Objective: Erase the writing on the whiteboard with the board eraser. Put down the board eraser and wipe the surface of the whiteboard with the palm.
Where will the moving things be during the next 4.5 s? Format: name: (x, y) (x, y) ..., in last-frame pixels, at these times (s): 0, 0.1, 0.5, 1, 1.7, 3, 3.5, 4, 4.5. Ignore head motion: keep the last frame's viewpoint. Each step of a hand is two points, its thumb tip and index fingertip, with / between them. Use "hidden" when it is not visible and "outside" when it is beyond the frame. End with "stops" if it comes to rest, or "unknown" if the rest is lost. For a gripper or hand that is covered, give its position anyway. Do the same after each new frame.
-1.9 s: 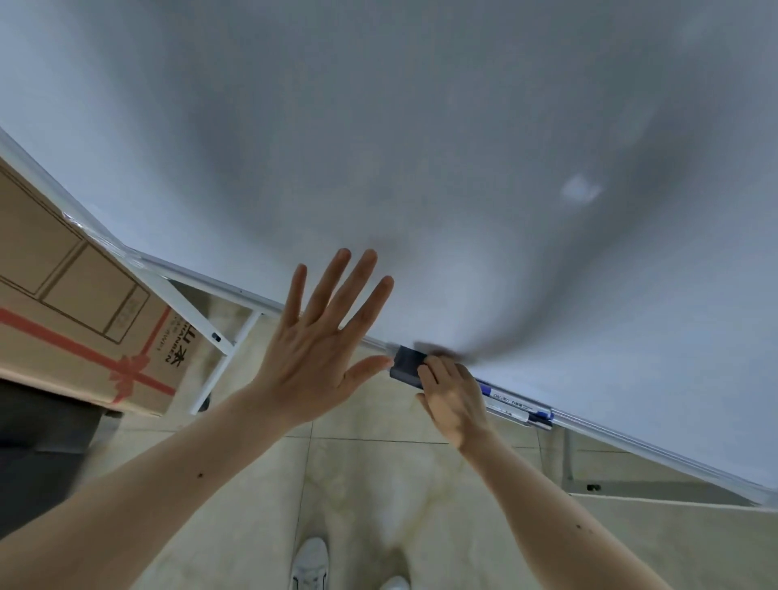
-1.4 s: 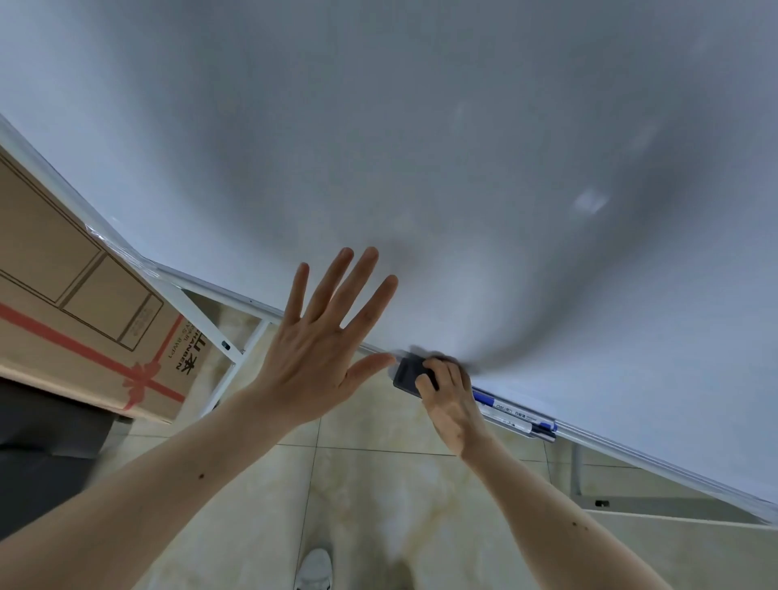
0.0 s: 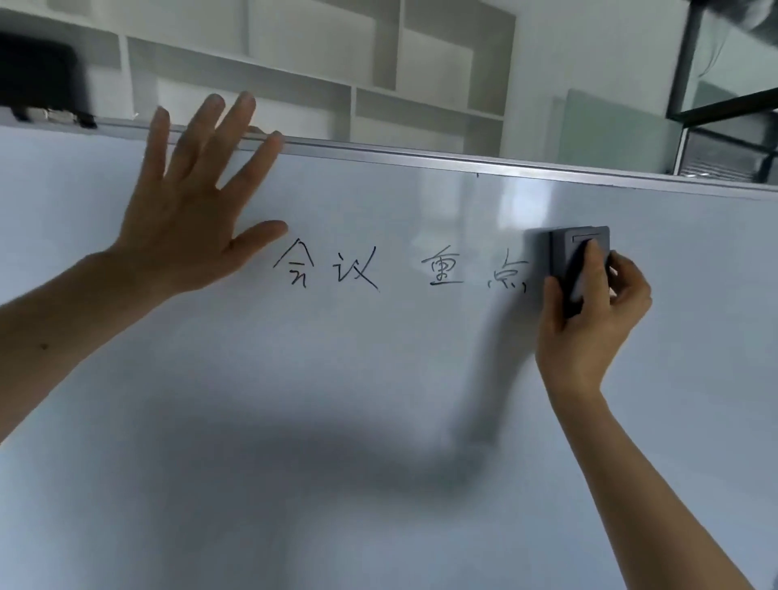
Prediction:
dark gray board eraser: (580, 270) (570, 273) (427, 252) (244, 260) (390, 229) outside outside outside outside
large whiteboard on a wheeled stand: (389, 438) (389, 438) (389, 438) (389, 438) (389, 438) (389, 438) (389, 438) (389, 438) (462, 369)
left hand: (283, 216)/(268, 129) (274, 192)/(254, 105) (278, 185)/(265, 124) (274, 175)/(267, 125) (273, 166)/(267, 123) outside/(395, 520) outside/(385, 541) (521, 535)/(528, 447) (621, 494)/(655, 400)
right hand: (554, 282)/(593, 246) (551, 270)/(585, 251) (445, 241)/(433, 246) (256, 254)/(259, 268) (401, 221)/(393, 248) outside outside (550, 575)/(569, 511) (657, 511)/(689, 409)

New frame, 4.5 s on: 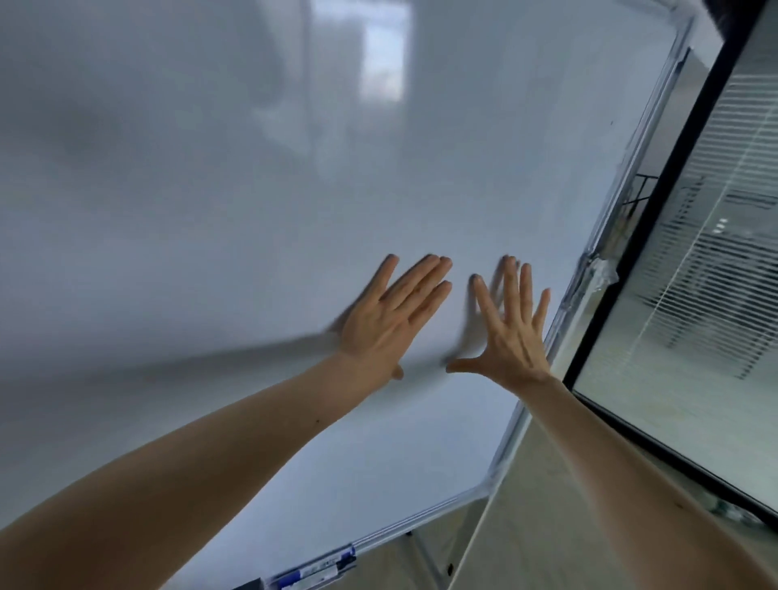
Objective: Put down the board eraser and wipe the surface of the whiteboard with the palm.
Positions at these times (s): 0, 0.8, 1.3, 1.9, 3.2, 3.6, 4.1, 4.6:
large whiteboard on a wheeled stand: (255, 255) (249, 217) (224, 202) (198, 196) (32, 214) (1, 209) (25, 188) (65, 170)
left hand: (406, 368)/(438, 266) (381, 297)/(398, 222) (340, 265)/(352, 201) (318, 248)/(327, 189) outside outside outside outside
right hand: (443, 374)/(477, 271) (399, 306)/(418, 224) (362, 262)/(371, 199) (342, 249)/(348, 192) outside outside outside outside

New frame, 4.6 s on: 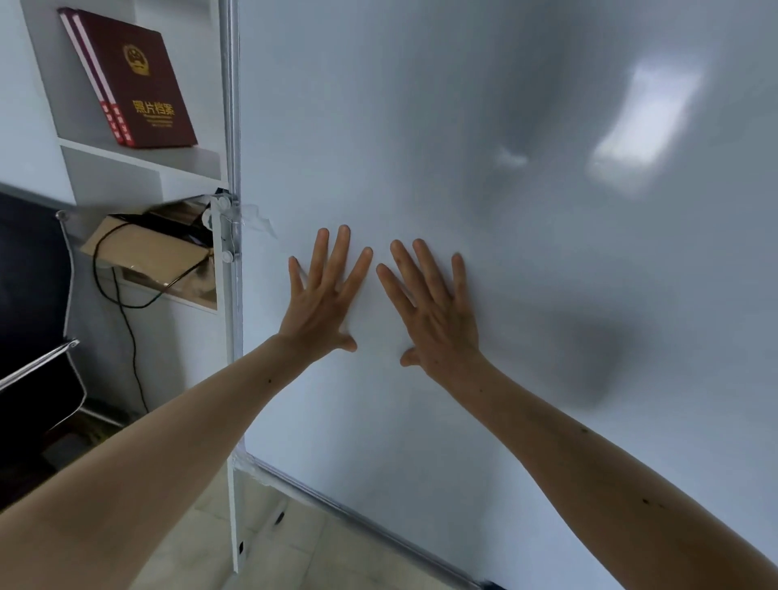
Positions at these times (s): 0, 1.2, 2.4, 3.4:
large whiteboard on a wheeled stand: (547, 280) (590, 265) (725, 320) (678, 297)
left hand: (361, 356)/(365, 252) (432, 348)/(466, 248) outside (735, 391)/outside
right hand: (405, 361)/(395, 259) (491, 360)/(508, 266) outside outside

